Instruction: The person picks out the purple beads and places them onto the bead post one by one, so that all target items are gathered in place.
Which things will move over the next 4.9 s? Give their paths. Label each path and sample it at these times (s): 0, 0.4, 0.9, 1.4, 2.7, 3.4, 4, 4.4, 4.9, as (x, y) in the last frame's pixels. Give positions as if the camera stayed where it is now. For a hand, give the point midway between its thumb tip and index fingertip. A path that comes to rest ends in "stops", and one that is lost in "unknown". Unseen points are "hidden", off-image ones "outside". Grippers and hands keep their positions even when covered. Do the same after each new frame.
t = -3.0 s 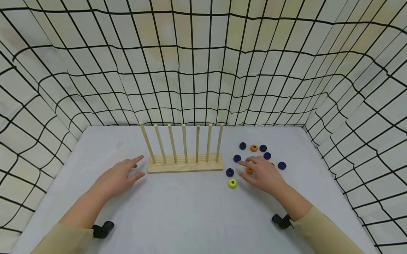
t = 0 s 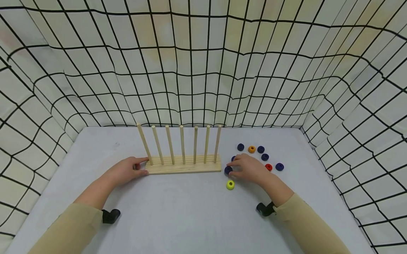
dark purple bead: (228, 170) (230, 168) (231, 165) (233, 160) (235, 148) (234, 139) (231, 130) (228, 126) (223, 125)
right hand: (221, 171) (222, 169) (223, 165) (225, 160) (227, 149) (226, 140) (224, 131) (221, 127) (216, 126)

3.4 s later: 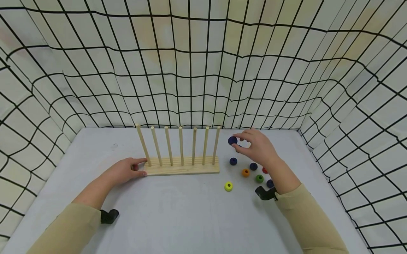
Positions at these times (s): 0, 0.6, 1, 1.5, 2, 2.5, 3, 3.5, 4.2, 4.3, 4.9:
dark purple bead: (233, 140) (230, 131) (227, 127) (222, 126) (220, 127) (219, 128) (219, 129) (219, 129) (213, 162) stops
right hand: (225, 142) (223, 132) (220, 128) (215, 127) (213, 128) (211, 130) (211, 130) (211, 130) (213, 129) (213, 129) (218, 132)

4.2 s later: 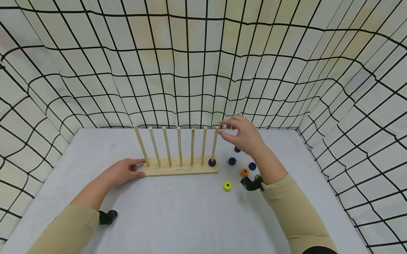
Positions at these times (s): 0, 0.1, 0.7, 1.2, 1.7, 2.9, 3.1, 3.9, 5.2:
right hand: (211, 129) (212, 129) (216, 132) (222, 137) (224, 144) (223, 157) (223, 159) stops

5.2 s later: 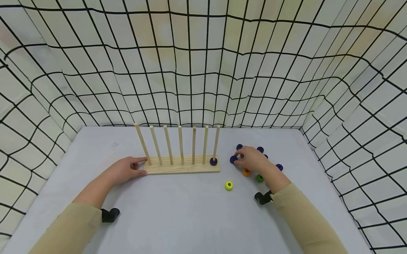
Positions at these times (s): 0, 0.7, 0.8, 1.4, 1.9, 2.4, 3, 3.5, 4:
dark purple bead: (233, 159) (233, 155) (233, 155) (233, 152) (232, 150) (231, 147) (230, 141) (230, 136) (230, 131)
right hand: (227, 160) (225, 156) (225, 155) (225, 153) (225, 151) (224, 147) (224, 143) (224, 137) (223, 132)

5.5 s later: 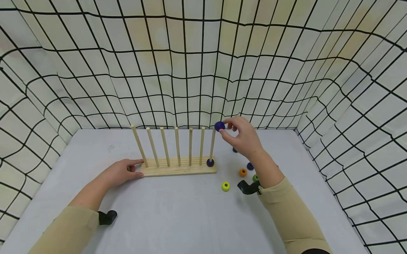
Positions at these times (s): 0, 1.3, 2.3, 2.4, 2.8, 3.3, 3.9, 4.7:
dark purple bead: (219, 126) (214, 129) (213, 138) (210, 160) stops
right hand: (213, 128) (208, 130) (208, 130) (208, 130) (208, 129) (212, 129) (219, 133) (231, 144)

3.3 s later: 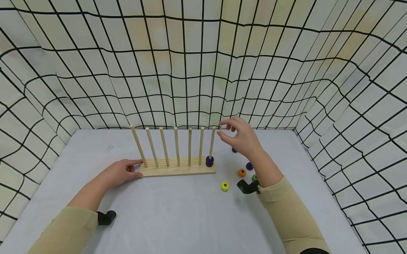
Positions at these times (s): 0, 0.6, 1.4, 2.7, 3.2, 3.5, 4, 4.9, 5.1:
right hand: (211, 129) (218, 133) (230, 144) (240, 165) (242, 167) (243, 167) (242, 167) (242, 165) (242, 164)

